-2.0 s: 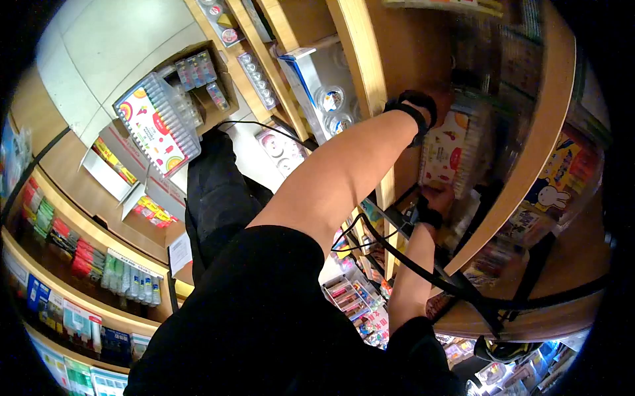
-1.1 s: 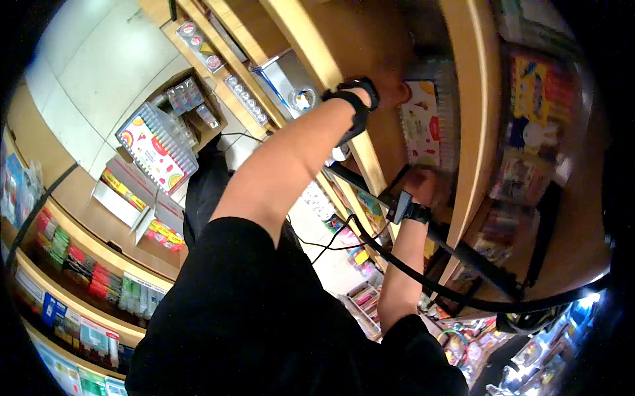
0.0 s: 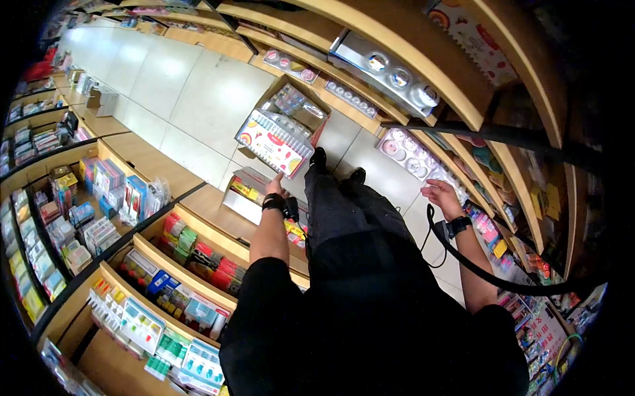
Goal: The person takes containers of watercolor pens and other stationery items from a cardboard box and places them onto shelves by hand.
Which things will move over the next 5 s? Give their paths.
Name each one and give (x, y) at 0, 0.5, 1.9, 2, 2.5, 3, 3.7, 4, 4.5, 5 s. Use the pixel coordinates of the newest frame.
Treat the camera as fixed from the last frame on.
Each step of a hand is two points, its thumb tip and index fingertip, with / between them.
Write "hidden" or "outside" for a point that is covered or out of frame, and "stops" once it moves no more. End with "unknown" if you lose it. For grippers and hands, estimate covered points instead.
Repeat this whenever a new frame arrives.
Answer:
wide marker case with rainbow and fruit label: (275, 143) (274, 143) (428, 80) (434, 66) (458, 64) (460, 68) (462, 64) (464, 47) stops
left hand: (282, 169)/(277, 174) (284, 172)/(287, 174) (354, 43)/(357, 41) (364, 28)/(368, 25) (418, 27)/(419, 17) (428, 23)/(422, 16) (426, 23)/(422, 11) (446, 63)/(434, 53) (474, 85)/(470, 73) (475, 97)/(463, 79)
right hand: (432, 185)/(427, 180) (409, 181)/(406, 175) (479, 137)/(480, 119) (486, 114)/(487, 101) (499, 91)/(504, 90) (502, 83)/(506, 82) (501, 81)/(505, 82) (484, 118)/(474, 111) (473, 205)/(469, 195) (459, 193)/(455, 184)

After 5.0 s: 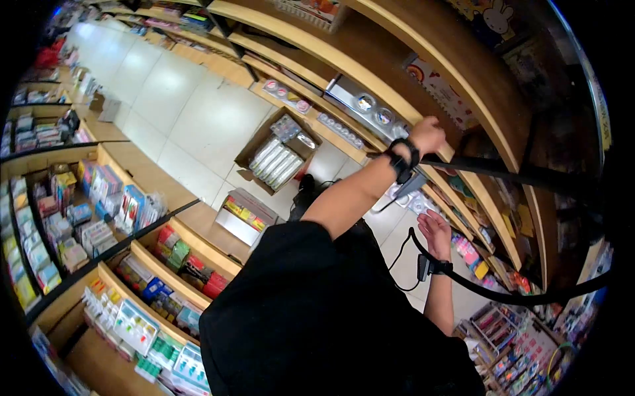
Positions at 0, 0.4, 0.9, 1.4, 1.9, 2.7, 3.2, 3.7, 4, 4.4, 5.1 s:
left hand: (444, 135)/(437, 119) (273, 185)/(279, 189) (202, 192)/(203, 190) (230, 171)/(229, 166) (265, 158)/(259, 149) (270, 157)/(255, 143) (266, 154)/(271, 145) (274, 161)/(272, 147) (270, 159)/(262, 137) (267, 157)/(268, 145) (268, 164)/(266, 152)
right hand: (430, 215)/(427, 208) (404, 162)/(403, 176) (331, 141)/(335, 148) (305, 155)/(307, 148) (284, 154)/(285, 143) (284, 154)/(288, 145) (281, 135)/(282, 124) (288, 133)/(287, 130) (287, 137)/(289, 136) (286, 139)/(288, 140) (296, 144)/(297, 144)

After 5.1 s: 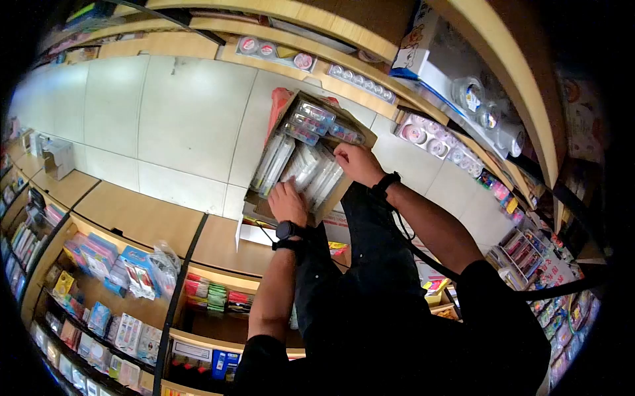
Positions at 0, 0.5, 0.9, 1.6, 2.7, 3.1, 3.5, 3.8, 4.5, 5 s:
24-color watercolor pen case with fox label: (301, 168) (307, 296) (369, 377) hidden (336, 339) (295, 324) (495, 298) (547, 190) (514, 11) outside
left hand: (298, 190)/(289, 174) (253, 312)/(253, 292) outside/(284, 371) outside (205, 369)/(212, 335) (196, 363)/(190, 319) (335, 370)/(342, 328) (405, 306)/(398, 240) (264, 272)/(265, 235) (272, 269)/(273, 236)
right hand: (339, 154)/(338, 152) (398, 218)/(384, 206) (471, 367)/(457, 344) outside unknown

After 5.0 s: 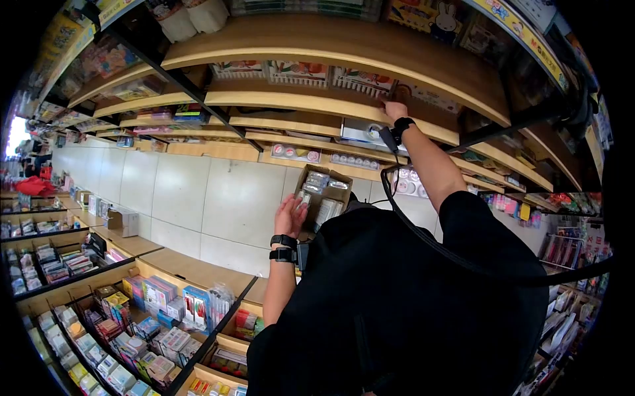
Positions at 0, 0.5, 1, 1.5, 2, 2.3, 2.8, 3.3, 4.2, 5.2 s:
24-color watercolor pen case with fox label: (363, 80) (363, 81) (359, 77) (367, 61) (374, 45) (380, 38) (372, 42) (380, 38) (380, 36) hidden
left hand: (291, 196)/(293, 192) (289, 203)/(290, 199) (286, 209)/(286, 206) (297, 225)/(297, 222) (305, 232)/(305, 230) (306, 235)/(307, 233) unknown
right hand: (378, 104)/(384, 104) (377, 88)/(378, 86) (375, 78)/(371, 77) (378, 62)/(373, 56) (369, 59)/(371, 53) (367, 48)/(371, 43) (368, 51)/(363, 53) (370, 41)/(364, 40) (362, 47)/(365, 31) (343, 58)/(342, 50)

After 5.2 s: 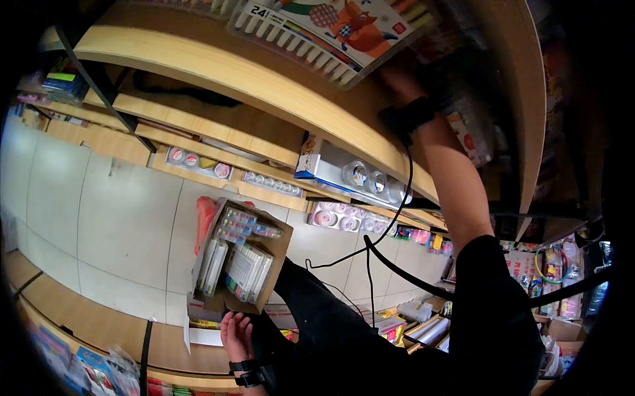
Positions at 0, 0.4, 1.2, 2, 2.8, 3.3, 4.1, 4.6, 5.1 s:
24-color watercolor pen case with fox label: (244, 270) (244, 270) (244, 264) (226, 296) (266, 227) (330, 210) (417, 88) (400, 68) (403, 55)
left hand: (229, 317)/(230, 310) (231, 311)/(222, 306) (249, 282)/(240, 270) (213, 330)/(204, 320) (258, 293)/(243, 265) (275, 256)/(271, 238) (342, 208)/(341, 195) (335, 231)/(338, 222) (327, 236)/(329, 227)
right hand: (371, 48)/(369, 37) (388, 159)/(388, 148) (266, 255)/(257, 249) (289, 230)/(278, 219) (337, 237)/(323, 214) (407, 227)/(402, 193) (436, 128)/(441, 118) (423, 96)/(425, 92) (422, 78)/(410, 70)

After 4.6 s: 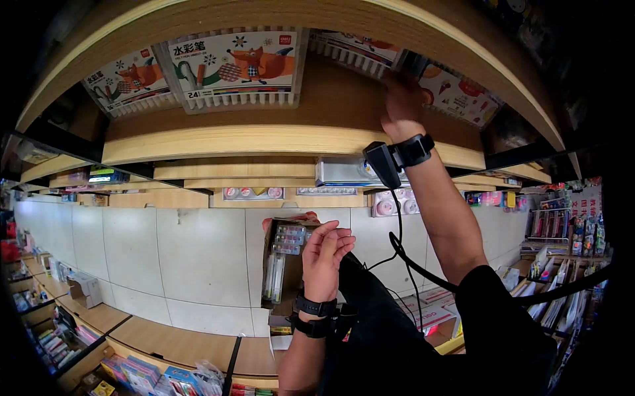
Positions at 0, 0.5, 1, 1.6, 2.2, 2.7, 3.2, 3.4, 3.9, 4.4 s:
24-color watercolor pen case with fox label: (357, 49) (359, 33) (368, 18) (356, 17) (369, 15) (375, 18) stops
24-color watercolor pen case with fox label: (275, 278) (275, 278) (275, 278) (275, 278) (275, 278) (275, 278) (278, 274) (286, 273) (271, 309) (274, 271)
left hand: (332, 231)/(337, 221) (328, 237)/(333, 227) (323, 244)/(328, 235) (288, 255)/(293, 246) (285, 259)/(288, 251) (274, 300)/(263, 299) (289, 295)/(274, 285) (288, 291)/(277, 283) (265, 334)/(257, 325) (263, 309)/(264, 297)
right hand: (385, 68)/(389, 61) (382, 47)/(371, 45) (364, 31)/(360, 25) (323, 50)/(317, 46) (352, 10)/(346, 7) (336, 204)/(335, 204) (332, 252)/(328, 247) (339, 253)/(336, 249) (341, 225)/(335, 221) (321, 240)/(313, 241)

